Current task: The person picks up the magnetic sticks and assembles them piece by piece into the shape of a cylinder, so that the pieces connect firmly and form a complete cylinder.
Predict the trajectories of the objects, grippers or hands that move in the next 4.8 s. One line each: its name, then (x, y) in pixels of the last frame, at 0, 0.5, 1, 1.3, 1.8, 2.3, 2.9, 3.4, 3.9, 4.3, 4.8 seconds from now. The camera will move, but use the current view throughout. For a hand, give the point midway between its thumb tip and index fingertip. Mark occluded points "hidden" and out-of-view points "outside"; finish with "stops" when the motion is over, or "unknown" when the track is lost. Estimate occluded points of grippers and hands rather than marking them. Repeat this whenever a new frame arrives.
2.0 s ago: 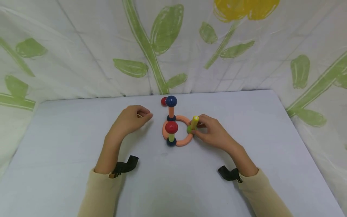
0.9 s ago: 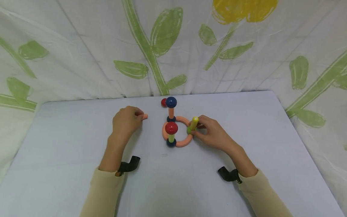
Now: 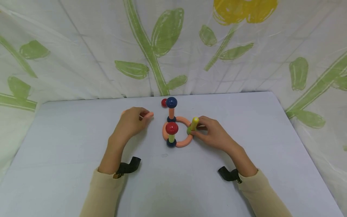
curved peach magnetic stick: (148, 116) (153, 115) (159, 115) (160, 113) (162, 115) (163, 115) (163, 115) (163, 115) (163, 115) hidden hidden
left hand: (149, 116) (153, 111) (159, 111) (161, 108) (162, 109) (164, 113) (163, 113) (159, 112) (169, 121) (169, 121) (162, 123)
right hand: (189, 132) (189, 132) (189, 132) (189, 132) (189, 132) (189, 132) (188, 131) (188, 131) (188, 131) (189, 129) (186, 124)

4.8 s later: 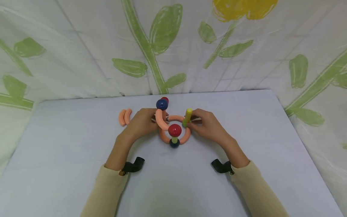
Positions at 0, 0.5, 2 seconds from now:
left hand: (160, 122) (158, 125) (154, 136)
right hand: (185, 123) (179, 118) (171, 99)

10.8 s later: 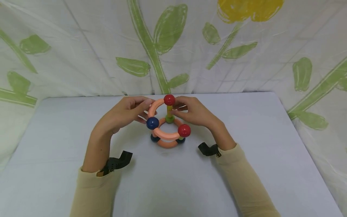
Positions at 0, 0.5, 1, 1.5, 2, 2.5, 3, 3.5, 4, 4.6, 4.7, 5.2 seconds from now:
left hand: (151, 105) (150, 131) (154, 136) (154, 138) (159, 142) (159, 142) (151, 118) (153, 119) (152, 124) (151, 126) (151, 127) (153, 130)
right hand: (168, 112) (185, 128) (178, 139) (178, 135) (183, 128) (184, 121) (179, 116) (178, 116) (176, 119) (177, 119) (177, 119) (184, 126)

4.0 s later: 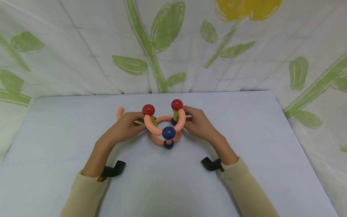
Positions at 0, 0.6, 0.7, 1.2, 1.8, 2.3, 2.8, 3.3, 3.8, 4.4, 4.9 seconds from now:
curved peach magnetic stick: (119, 113) (119, 113) (119, 113) (119, 113) (119, 113) (119, 113) (119, 113) (119, 113) (120, 116) (122, 114) (128, 106)
left hand: (149, 123) (149, 125) (148, 126) (150, 129) (150, 130) (149, 133) (146, 133) (115, 109) (117, 112) (121, 114) (132, 102)
right hand: (174, 118) (174, 118) (174, 119) (182, 125) (169, 149) (173, 143) (178, 134) stops

